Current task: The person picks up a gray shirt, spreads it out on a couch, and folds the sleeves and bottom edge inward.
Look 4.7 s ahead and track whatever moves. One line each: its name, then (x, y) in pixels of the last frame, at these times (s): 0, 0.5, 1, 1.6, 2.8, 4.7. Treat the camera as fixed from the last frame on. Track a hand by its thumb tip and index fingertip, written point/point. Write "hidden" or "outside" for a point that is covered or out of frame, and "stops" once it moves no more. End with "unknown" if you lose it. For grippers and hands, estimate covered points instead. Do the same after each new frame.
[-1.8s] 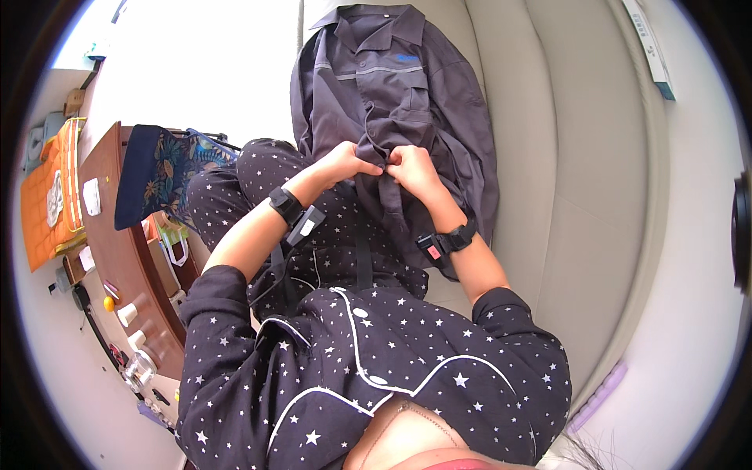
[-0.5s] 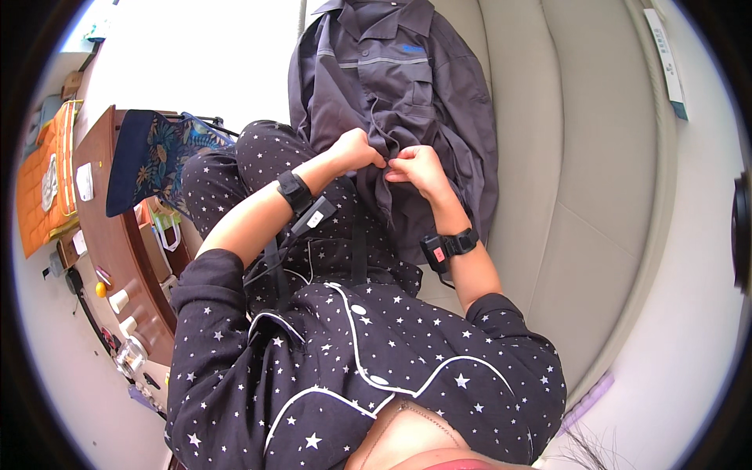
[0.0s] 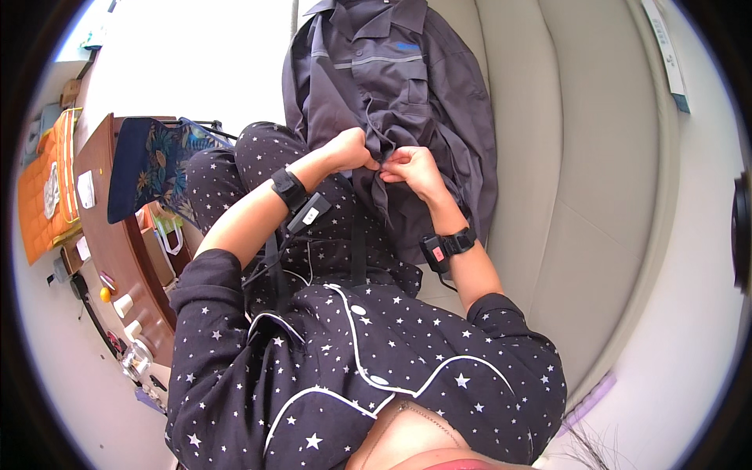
left hand: (372, 167)/(366, 156) (390, 162)/(366, 155) (388, 156)/(369, 158) (383, 152)/(383, 153) (375, 151)/(373, 142) (376, 173)/(376, 167)
right hand: (386, 164)/(383, 164) (391, 158)/(393, 158) (390, 156)/(393, 155) (389, 149)/(388, 152) (383, 164)/(391, 164) (409, 168)/(414, 165)

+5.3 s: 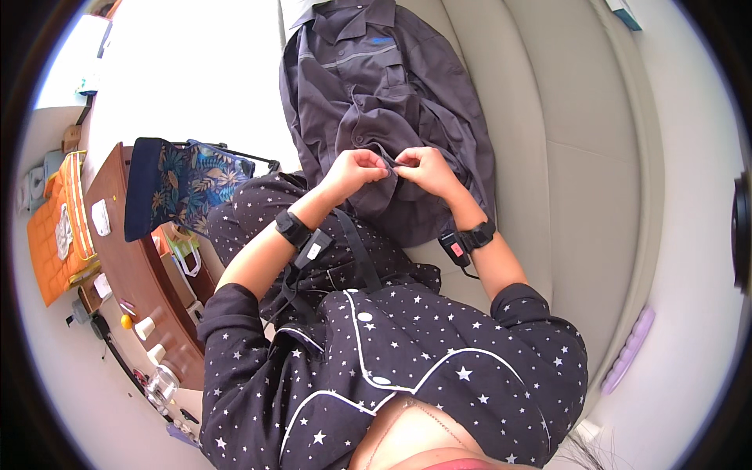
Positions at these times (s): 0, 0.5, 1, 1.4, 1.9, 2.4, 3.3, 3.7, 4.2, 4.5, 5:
left hand: (384, 174)/(383, 171) (386, 177)/(380, 173) (388, 173)/(378, 170) (387, 176)/(376, 172) (388, 175)/(380, 170) (383, 176)/(378, 171) (393, 177)/(384, 183) (387, 177)/(390, 186) (386, 180)/(389, 189) (384, 184)/(386, 193) (390, 173)/(385, 174)
right hand: (398, 169)/(399, 165) (395, 182)/(393, 178) (397, 178)/(394, 175) (399, 176)/(396, 175) (398, 173)/(395, 177) (393, 179)/(394, 178) (390, 182)/(394, 181) (391, 184)/(396, 180) (392, 184)/(395, 182) (391, 185)/(394, 184) (401, 169)/(401, 175)

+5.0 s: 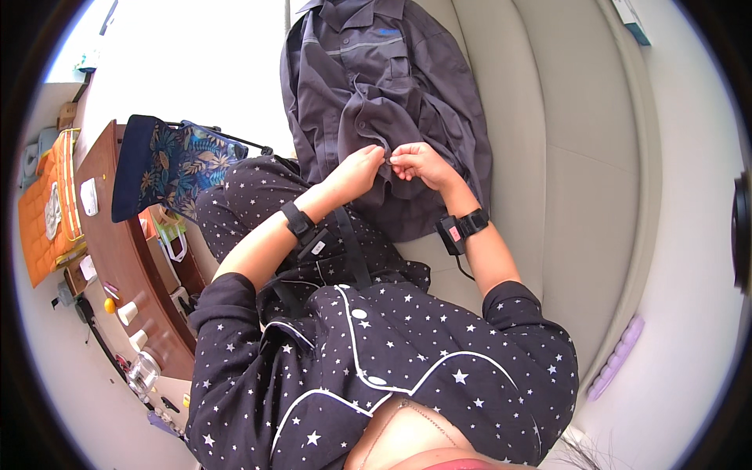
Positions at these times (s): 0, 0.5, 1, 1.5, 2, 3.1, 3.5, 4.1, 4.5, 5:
gray work shirt: (383, 99) (384, 99) (381, 95) (376, 95) (371, 109) (369, 126) (350, 119) (369, 98) (371, 89) (363, 54)
left hand: (383, 162)/(378, 162) (379, 177)/(364, 173) (362, 155)/(358, 177) (320, 133)/(323, 146) (304, 192)/(307, 193) (296, 227)/(293, 225) (288, 246)/(288, 241) (286, 30)/(289, 21) (322, 50)/(328, 46) (328, 33)/(329, 27)
right hand: (394, 159)/(394, 164) (385, 171)/(386, 176) (378, 174)/(380, 163) (387, 173)/(390, 160) (383, 225)/(393, 209) (464, 222)/(470, 228) (429, 241)/(428, 249) (410, 118)/(407, 127) (367, 47)/(373, 64) (417, 20)/(422, 30)

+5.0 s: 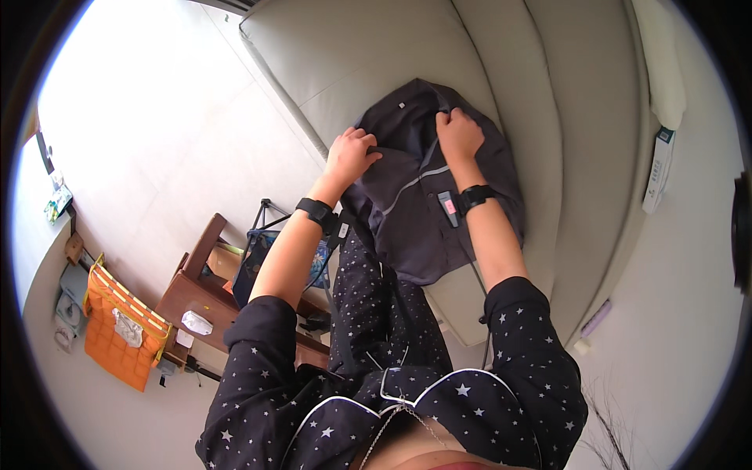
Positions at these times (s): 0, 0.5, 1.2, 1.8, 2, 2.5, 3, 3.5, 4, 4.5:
gray work shirt: (425, 182) (420, 174) (419, 179) (419, 173) (418, 173) (410, 182) (395, 162) (404, 165) (405, 163) (399, 171)
left hand: (376, 153)/(373, 144) (354, 117)/(334, 100) (356, 129)/(357, 116) (345, 109)/(335, 111) (352, 107)/(348, 100) (333, 136)/(331, 129) (311, 108)/(285, 96) (350, 137)/(323, 112) (352, 132)/(342, 99) (351, 131)/(355, 120)
right hand: (452, 111)/(458, 119) (435, 103)/(447, 95) (401, 113)/(412, 85) (432, 94)/(437, 89) (429, 90)/(432, 84) (452, 92)/(445, 75) (433, 91)/(439, 70) (391, 115)/(395, 84) (388, 106)/(381, 83) (410, 121)/(395, 96)

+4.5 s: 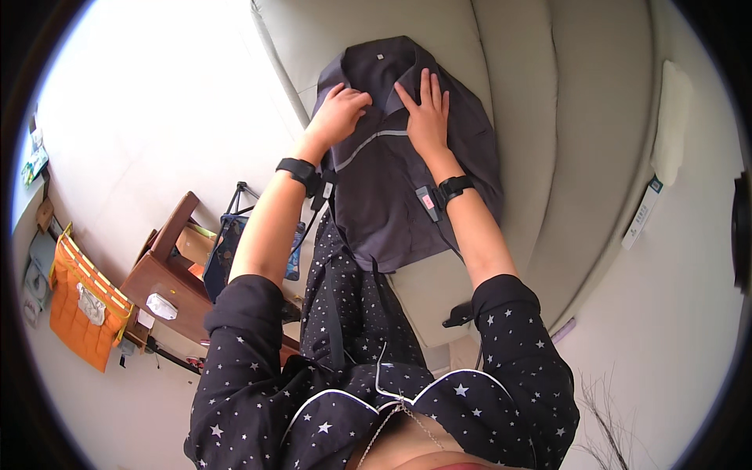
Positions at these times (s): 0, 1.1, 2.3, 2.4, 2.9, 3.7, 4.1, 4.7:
gray work shirt: (402, 155) (420, 172) (411, 174) (420, 173) (391, 169) (440, 167) (450, 174) (484, 186)
left hand: (360, 108)/(365, 98) (410, 252)/(413, 240) (378, 176)/(375, 163) (349, 157)/(339, 142) (290, 163)/(286, 159) (405, 159)/(414, 141) (476, 145)/(487, 136) (500, 105)/(510, 99)
right hand: (419, 108)/(409, 80) (441, 217)/(442, 220) (430, 221)/(431, 233) (424, 210)/(424, 222) (378, 184)/(388, 165) (490, 181)/(484, 185) (503, 204)/(508, 221) (532, 236)/(532, 233)

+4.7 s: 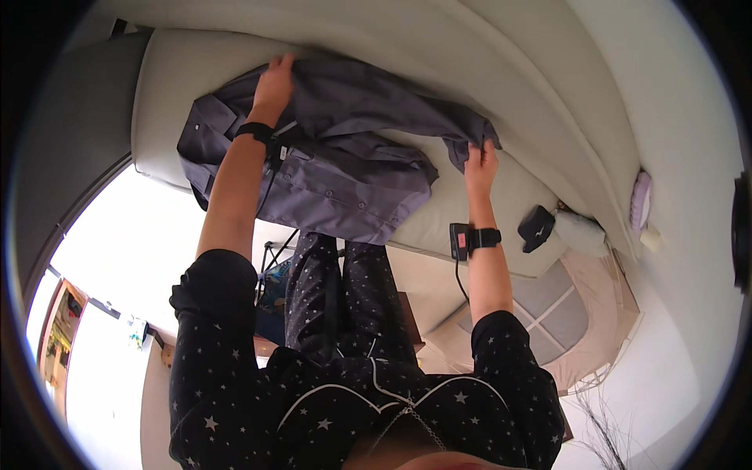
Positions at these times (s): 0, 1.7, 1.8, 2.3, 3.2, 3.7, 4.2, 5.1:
gray work shirt: (329, 153) (288, 148) (287, 147) (257, 146) (243, 150) (248, 144) (257, 150) (258, 159)
left hand: (285, 74)/(288, 59) (186, 112)/(187, 123) (186, 111)/(188, 121) (206, 110)/(207, 107) (213, 102)/(201, 92) (209, 91)/(202, 85) (249, 122)/(241, 99) (252, 136)/(241, 113)
right hand: (469, 144)/(472, 139) (295, 192)/(323, 202) (283, 192)/(306, 198) (243, 81)/(247, 50) (230, 94)/(230, 64) (249, 81)/(248, 57) (234, 87)/(228, 67) (237, 92)/(238, 63)

